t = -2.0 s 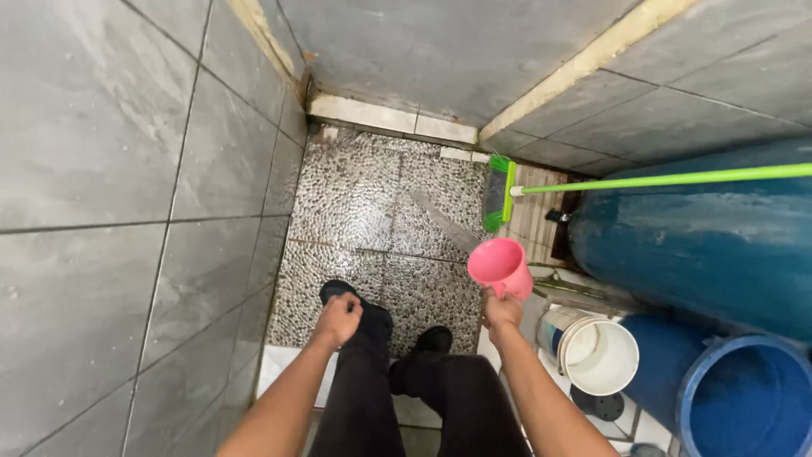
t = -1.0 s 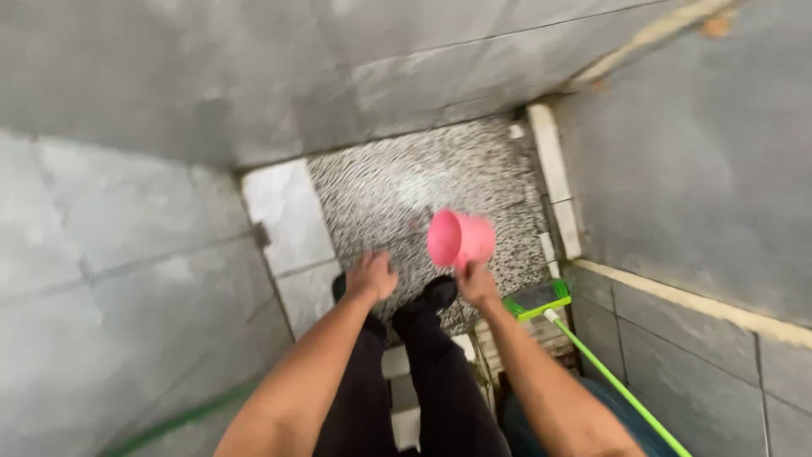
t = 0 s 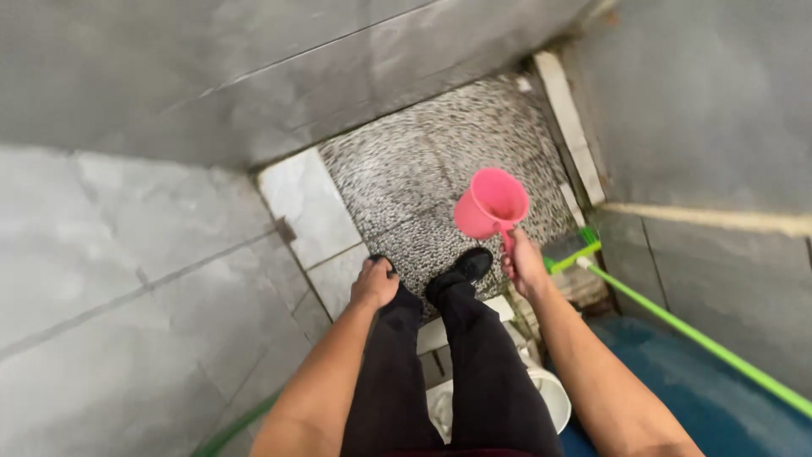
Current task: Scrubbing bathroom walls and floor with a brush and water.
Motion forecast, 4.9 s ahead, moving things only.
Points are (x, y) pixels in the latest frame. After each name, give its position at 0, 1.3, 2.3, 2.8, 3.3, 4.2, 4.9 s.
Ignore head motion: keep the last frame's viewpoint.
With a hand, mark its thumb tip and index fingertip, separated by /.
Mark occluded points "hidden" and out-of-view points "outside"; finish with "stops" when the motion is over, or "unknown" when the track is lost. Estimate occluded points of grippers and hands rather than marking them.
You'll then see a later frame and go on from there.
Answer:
pink plastic water dipper: (492, 204) (549, 413) (552, 424) stops
green long-handled scrub broom: (672, 321) (672, 321) (672, 321) (748, 416) (712, 390) (499, 228) (528, 203)
left hand: (394, 276)/(389, 269) (528, 304)/(522, 298) (655, 334)/(647, 323) (681, 286)/(672, 277) (542, 236)/(523, 222) (568, 292)/(548, 284) (441, 328)/(423, 313)
right hand: (512, 229)/(505, 247) (538, 427)/(523, 420) outside/(756, 454) outside outside (655, 320)/(651, 310) (715, 271)/(689, 252)

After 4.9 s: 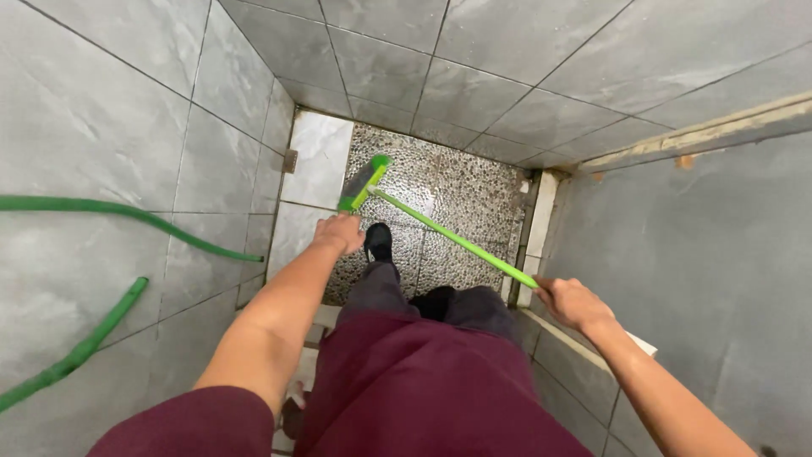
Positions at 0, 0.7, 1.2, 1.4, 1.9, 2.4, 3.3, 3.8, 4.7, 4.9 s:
green long-handled scrub broom: (476, 250) (489, 225) (481, 219) (453, 227) (491, 206) (483, 202) (378, 230) (364, 225) (369, 157) (338, 213)
left hand: (361, 235)/(356, 224) (397, 301)/(384, 288) (414, 309)/(398, 297) (409, 313)/(395, 303) (393, 306)/(383, 301) (393, 273)/(383, 268) (348, 358)/(343, 356) (354, 354)/(352, 358) (400, 324)/(393, 326) (413, 337)/(409, 338)
right hand: (536, 290)/(533, 279) (577, 258)/(572, 247) (574, 243)/(560, 228) (538, 256)/(535, 247) (585, 236)/(577, 222) (570, 232)/(566, 220) (436, 233)/(435, 224) (422, 207)/(422, 198) (400, 154)/(391, 139) (369, 202)/(361, 193)

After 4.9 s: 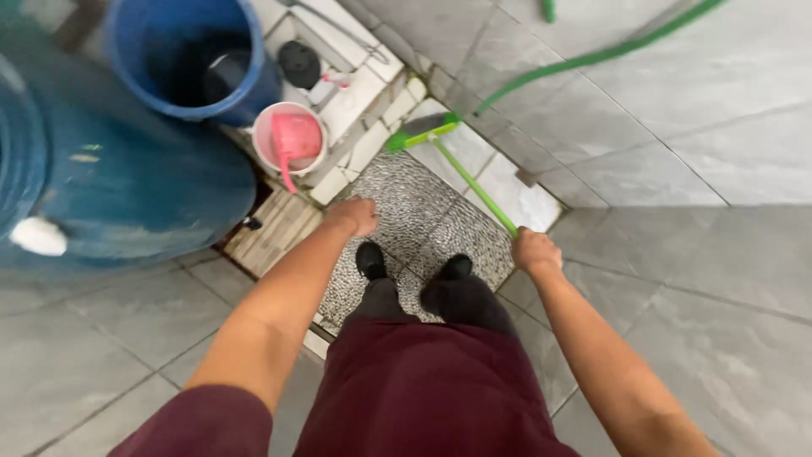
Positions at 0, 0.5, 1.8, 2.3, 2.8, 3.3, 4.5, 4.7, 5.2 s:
green long-handled scrub broom: (486, 199) (518, 180) (439, 243) (393, 271) (403, 252) (361, 266) (386, 263) (349, 280) (434, 225)
left hand: (374, 218)/(368, 212) (391, 234)/(381, 227) (393, 361)/(381, 361) (378, 393)/(370, 393) (377, 397)/(370, 395) (379, 404)/(370, 401) (388, 431)/(382, 426) (380, 444)/(373, 439) (391, 417)/(387, 410)
right hand: (515, 240)/(522, 236) (576, 211)/(572, 197) (495, 227)/(478, 222) (444, 256)/(437, 251) (457, 236)/(446, 227) (402, 254)/(398, 248) (423, 242)/(414, 235) (383, 256)/(378, 251) (460, 210)/(449, 201)

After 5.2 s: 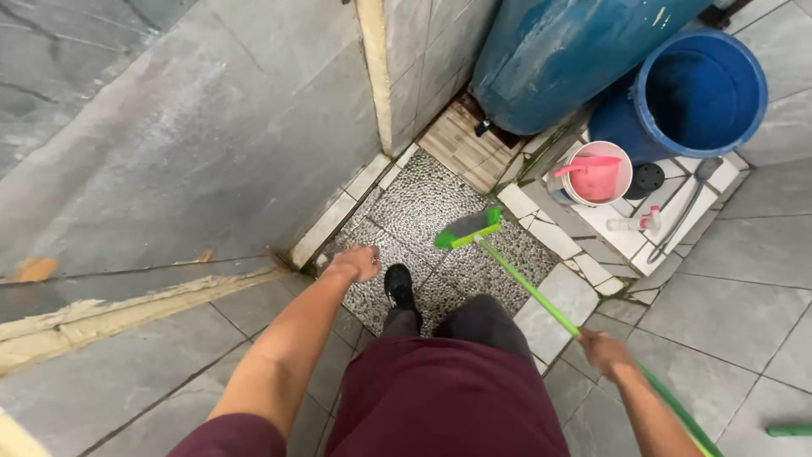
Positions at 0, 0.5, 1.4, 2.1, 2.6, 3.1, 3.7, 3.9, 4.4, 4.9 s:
green long-handled scrub broom: (552, 308) (512, 215) (566, 229) (669, 391) (611, 396) (474, 295) (581, 235) (554, 197) (591, 225) (546, 193)
left hand: (378, 263)/(376, 258) (417, 249)/(408, 241) (461, 274)/(450, 267) (418, 274)/(415, 265) (396, 283)/(393, 277) (385, 276)/(380, 269) (409, 249)/(402, 246) (427, 233)/(418, 232) (508, 189)/(497, 186) (441, 280)/(431, 274)
right hand: (577, 334)/(578, 323) (542, 246)/(538, 240) (602, 253)/(594, 244) (697, 428)/(705, 423) (589, 382)/(598, 382) (479, 299)/(479, 296) (611, 265)/(607, 253) (582, 218)/(579, 218) (635, 248)/(629, 245) (584, 212)/(581, 215)

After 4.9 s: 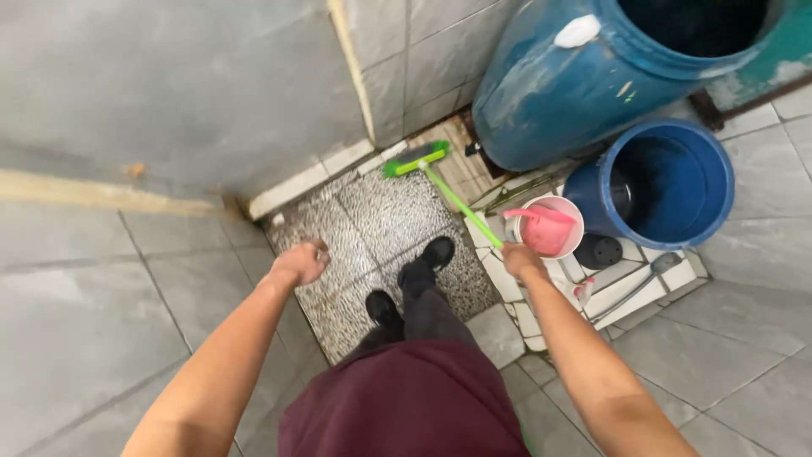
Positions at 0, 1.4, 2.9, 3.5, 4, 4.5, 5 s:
green long-handled scrub broom: (476, 221) (487, 196) (445, 257) (390, 228) (405, 272) (443, 233) (358, 258)
left hand: (329, 262)/(327, 254) (378, 218)/(373, 216) (248, 256)/(249, 255) (273, 257)/(275, 251) (249, 276)/(251, 270) (259, 277)/(259, 269) (229, 295)/(231, 288)
right hand: (502, 251)/(501, 254) (505, 210)/(506, 205) (458, 270)/(466, 264) (408, 251)/(413, 254) (407, 274)/(409, 271) (465, 256)/(473, 257) (343, 264)/(346, 257)

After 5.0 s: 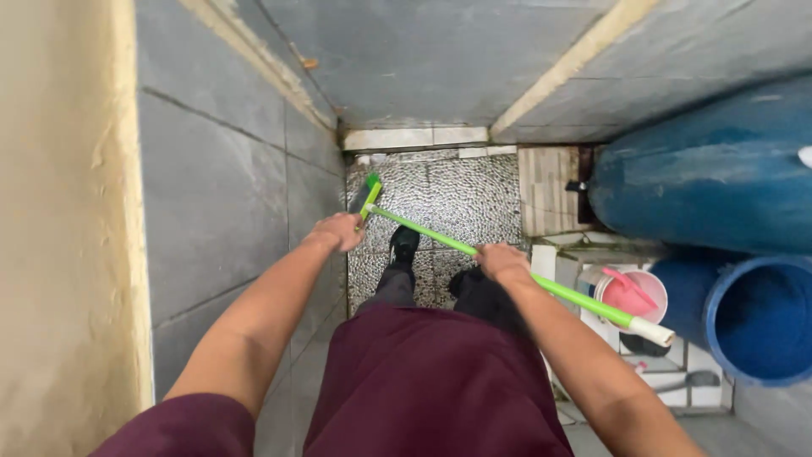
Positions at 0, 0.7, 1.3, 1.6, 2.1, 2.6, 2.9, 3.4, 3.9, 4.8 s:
green long-handled scrub broom: (488, 256) (518, 230) (495, 213) (519, 208) (525, 220) (535, 208) (632, 236) (617, 183) (420, 300) outside
left hand: (363, 233)/(361, 225) (432, 271)/(422, 260) (391, 300)/(385, 294) (383, 266)/(380, 255) (387, 288)/(383, 284) (413, 294)/(405, 287) (438, 298)/(427, 287) (604, 231)/(602, 185) (442, 321)/(421, 295) outside
right hand: (475, 255)/(475, 249) (550, 247)/(548, 243) (488, 217)/(485, 212) (519, 210)/(513, 205) (538, 225)/(536, 221) (533, 212)/(529, 206) (625, 240)/(620, 233) (564, 209)/(558, 203) (435, 333)/(421, 328) outside

